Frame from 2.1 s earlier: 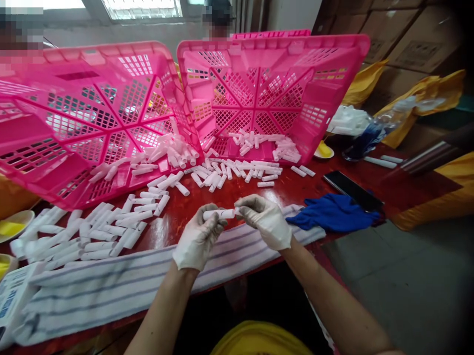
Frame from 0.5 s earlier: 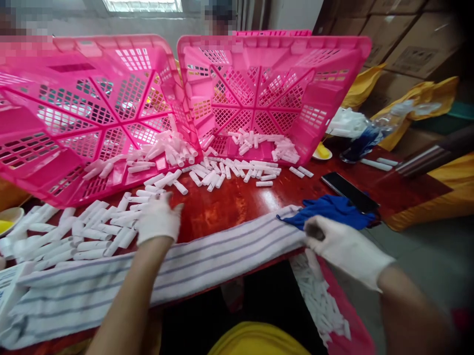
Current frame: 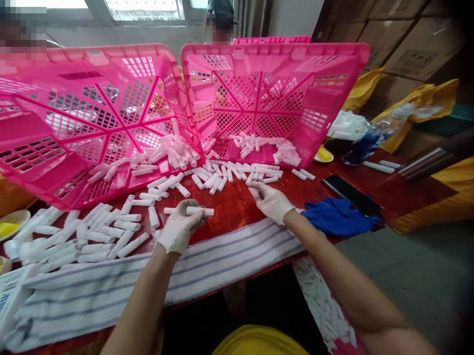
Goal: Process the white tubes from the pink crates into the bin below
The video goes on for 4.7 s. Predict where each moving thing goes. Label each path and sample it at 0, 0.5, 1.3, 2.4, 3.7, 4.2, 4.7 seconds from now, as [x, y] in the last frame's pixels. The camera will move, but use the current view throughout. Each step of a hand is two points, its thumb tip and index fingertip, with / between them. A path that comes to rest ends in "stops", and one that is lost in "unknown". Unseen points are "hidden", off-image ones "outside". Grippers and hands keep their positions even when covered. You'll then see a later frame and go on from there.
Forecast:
white plastic tube: [200, 211] [234, 219] [236, 222] hidden hidden hidden hidden
short white tube cap: [256, 191] [244, 203] [244, 213] hidden hidden hidden hidden
white plastic tube: [172, 211] [172, 211] [172, 211] [217, 215] [238, 221] [311, 254] hidden
white plastic tube: [153, 216] [153, 216] [153, 216] [153, 216] [153, 216] [161, 223] [197, 211]
left hand: [205, 212]/[196, 204] [230, 221]/[234, 234] [238, 225]/[232, 225] [222, 211]/[211, 203] [232, 221]/[234, 242] [165, 231]/[172, 217] [203, 214]/[198, 207]
right hand: [252, 193]/[248, 186] [243, 198]/[249, 197] [244, 206]/[245, 213] [247, 202]/[253, 200] [245, 206]/[245, 208] [296, 222]/[298, 219] unknown

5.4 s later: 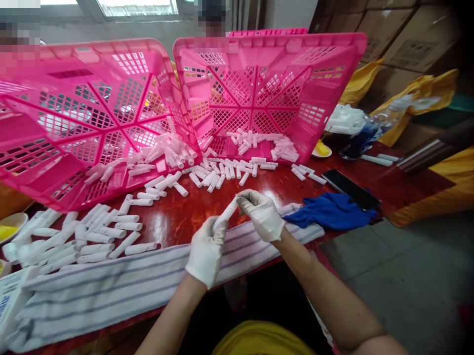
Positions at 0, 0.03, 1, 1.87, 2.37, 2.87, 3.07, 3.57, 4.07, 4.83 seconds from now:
white plastic tube: [223, 216] [225, 216] [240, 225] hidden hidden hidden hidden hidden hidden hidden
short white tube cap: [236, 202] [236, 202] [248, 217] hidden hidden hidden hidden hidden hidden hidden
white plastic tube: [141, 248] [141, 248] [141, 248] [174, 229] [193, 217] [216, 217] [217, 218] [219, 222] [232, 224] [233, 237]
short white tube cap: hidden hidden hidden [315, 172] [253, 196] [229, 211] [228, 212] [234, 210] [240, 209] [242, 220]
right hand: [237, 197]/[237, 199] [237, 196]/[237, 199] [247, 218]/[245, 214] [319, 180]/[318, 177] [260, 190]/[253, 188] [236, 205]/[236, 205] [234, 216]/[230, 209] [235, 210]/[239, 205] [242, 199]/[242, 203] [246, 222]/[245, 220]

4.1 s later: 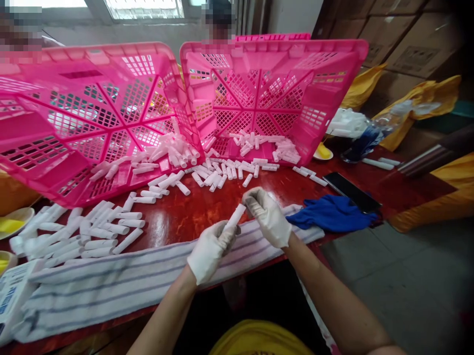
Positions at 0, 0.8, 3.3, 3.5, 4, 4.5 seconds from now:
white plastic tube: [233, 221] [236, 232] hidden hidden hidden hidden
short white tube cap: [241, 208] [243, 218] hidden hidden hidden hidden
bunch of white tubes: [89, 232] [89, 232] [161, 208] [160, 207] [165, 212] [158, 213]
bunch of short white tube caps: [249, 141] [249, 141] [240, 145] [225, 138] [221, 175] [234, 177]
left hand: [236, 223]/[239, 234] [229, 228]/[235, 251] [169, 189]/[161, 185] [165, 188]/[155, 183] [168, 189]/[160, 184] [161, 189]/[148, 180]
right hand: [244, 198]/[243, 202] [247, 220]/[246, 219] [237, 142]/[242, 145] [219, 132]/[223, 134] [207, 166]/[208, 166] [147, 148]/[164, 144]

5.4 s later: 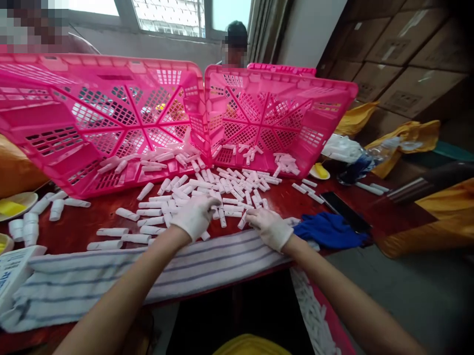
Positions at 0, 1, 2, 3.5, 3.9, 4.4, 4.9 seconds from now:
white plastic tube: [211, 207] [253, 215] [270, 238] hidden hidden hidden hidden
short white tube cap: [244, 220] [271, 200] [276, 229] hidden hidden hidden hidden
white plastic tube: hidden hidden hidden [252, 222] [253, 226] [261, 227] [262, 232]
left hand: [214, 207]/[220, 205] [252, 220]/[250, 211] [279, 245]/[275, 237] [261, 222]/[252, 218] [258, 227]/[254, 221] [257, 234]/[259, 223] [262, 237]/[259, 226]
right hand: [253, 222]/[246, 223] [274, 194]/[280, 193] [280, 224]/[276, 230] [278, 210]/[277, 214] [279, 210]/[274, 211] [272, 209]/[275, 221] [270, 223]/[270, 220]

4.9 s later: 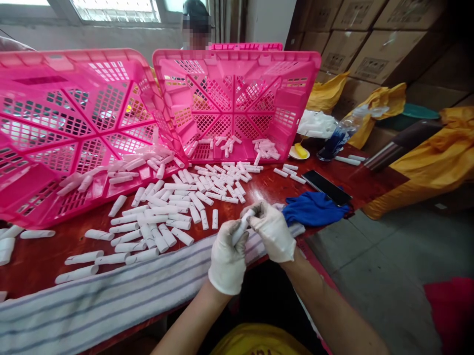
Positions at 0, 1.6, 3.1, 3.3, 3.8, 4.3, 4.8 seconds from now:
white plastic tube: hidden [205, 202] [295, 249] hidden hidden hidden hidden
white plastic tube: hidden hidden hidden [186, 220] [190, 216] [221, 221] [215, 225]
left hand: [242, 233]/[237, 223] [210, 203]/[209, 195] [206, 228]/[212, 221] [189, 224]/[199, 217] [192, 218]/[188, 210] [214, 225]/[224, 245] [207, 223]/[219, 241]
right hand: [248, 217]/[248, 214] [230, 206]/[232, 202] [284, 242]/[287, 234] [224, 222]/[227, 208] [224, 199]/[231, 198] [233, 197]/[235, 201] [222, 210]/[222, 212]

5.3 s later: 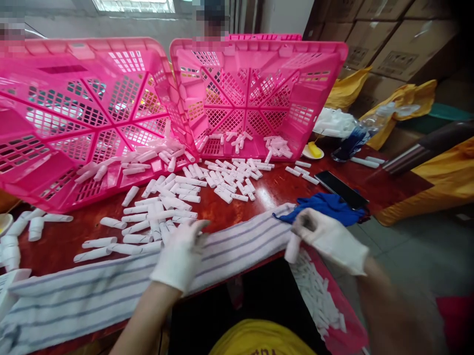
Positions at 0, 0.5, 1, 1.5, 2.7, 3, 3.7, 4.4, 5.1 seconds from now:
white plastic tube: hidden [201, 220] [218, 223] [224, 223] [244, 229] [247, 229] [247, 227] [308, 235] hidden
short white tube cap: hidden [240, 198] [240, 210] [237, 211] [256, 218] [257, 217] [258, 214] hidden hidden
white plastic tube: hidden hidden [214, 210] [214, 210] [214, 210] [214, 210] [214, 210] [215, 207] [228, 213]
left hand: [208, 233]/[212, 225] [210, 220]/[202, 204] [222, 222]/[218, 215] [227, 226]/[223, 216] [242, 237]/[236, 226] [243, 236]/[246, 233] [248, 236]/[241, 227] [226, 220]/[237, 209] [222, 215]/[216, 211]
right hand: [290, 225]/[294, 229] [240, 199]/[236, 195] [246, 194]/[244, 201] [243, 203]/[236, 204] [260, 217]/[259, 217] [262, 216]/[262, 215] [259, 219]/[260, 212] [294, 223]/[300, 223] [255, 196]/[251, 201]

